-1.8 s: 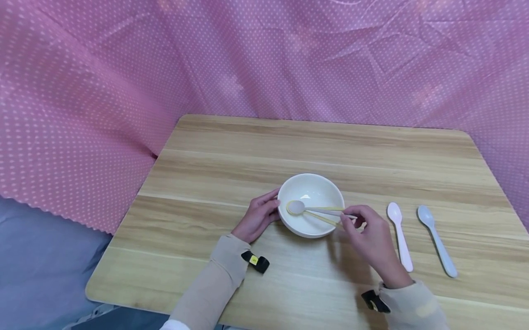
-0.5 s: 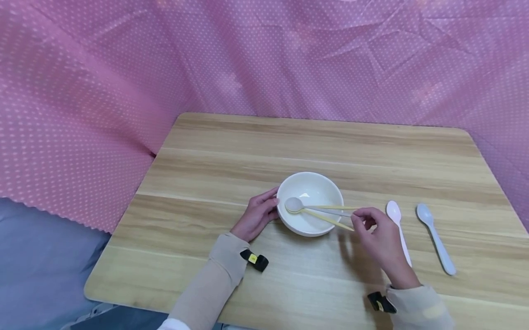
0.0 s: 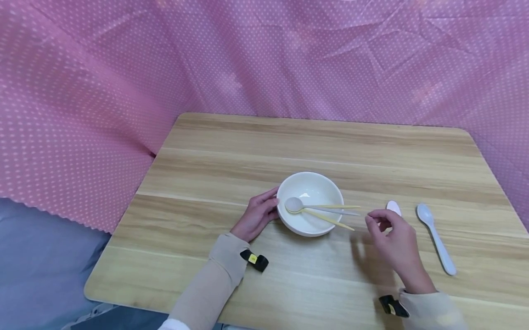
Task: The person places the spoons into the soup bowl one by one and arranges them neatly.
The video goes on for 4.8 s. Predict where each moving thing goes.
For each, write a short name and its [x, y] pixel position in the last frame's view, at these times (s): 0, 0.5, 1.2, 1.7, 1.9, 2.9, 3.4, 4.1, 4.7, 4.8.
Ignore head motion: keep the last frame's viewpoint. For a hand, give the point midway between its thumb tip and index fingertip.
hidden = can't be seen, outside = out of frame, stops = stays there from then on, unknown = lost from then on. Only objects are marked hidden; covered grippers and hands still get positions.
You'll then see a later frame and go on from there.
pink plastic spoon: [398, 227] [398, 227] [398, 227] [398, 227] [399, 233] [395, 232] [396, 226] [395, 220] [391, 214] [392, 213]
right hand: [364, 217] [389, 228] [401, 242] [401, 246] [401, 247] [396, 248] [401, 239] [405, 227] [404, 221] [404, 221]

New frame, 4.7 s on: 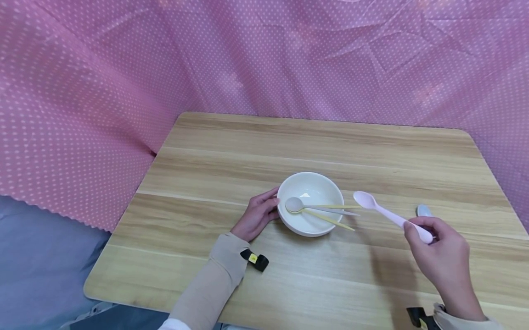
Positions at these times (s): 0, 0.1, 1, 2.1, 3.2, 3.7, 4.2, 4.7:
pink plastic spoon: [392, 215] [392, 215] [366, 211] [333, 212] [320, 212] [311, 214] stops
right hand: [404, 223] [404, 222] [377, 218] [343, 215] [331, 215] [332, 214] [349, 217] [365, 220]

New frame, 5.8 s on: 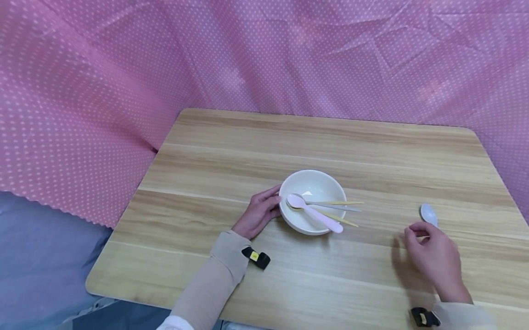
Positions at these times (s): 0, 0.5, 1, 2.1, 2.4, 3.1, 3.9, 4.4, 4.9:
light blue plastic spoon: [435, 225] [435, 225] [435, 225] [440, 238] [442, 239] [444, 235] [444, 223] [434, 217] [421, 212]
right hand: [403, 229] [427, 237] [443, 243] [440, 251] [438, 251] [440, 242] [450, 232] [437, 225] [425, 218]

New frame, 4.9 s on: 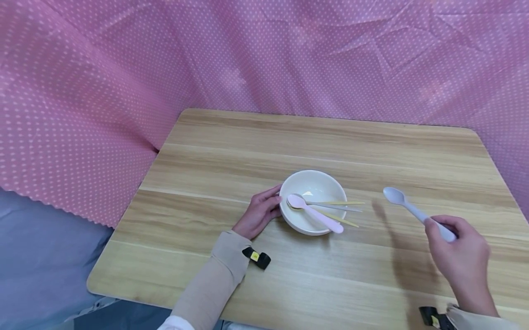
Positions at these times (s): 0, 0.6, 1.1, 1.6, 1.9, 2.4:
light blue plastic spoon: [419, 214] [378, 207] [349, 208] [326, 209] [321, 209] [312, 210]
right hand: [426, 219] [384, 212] [355, 212] [333, 212] [329, 213] [323, 214]

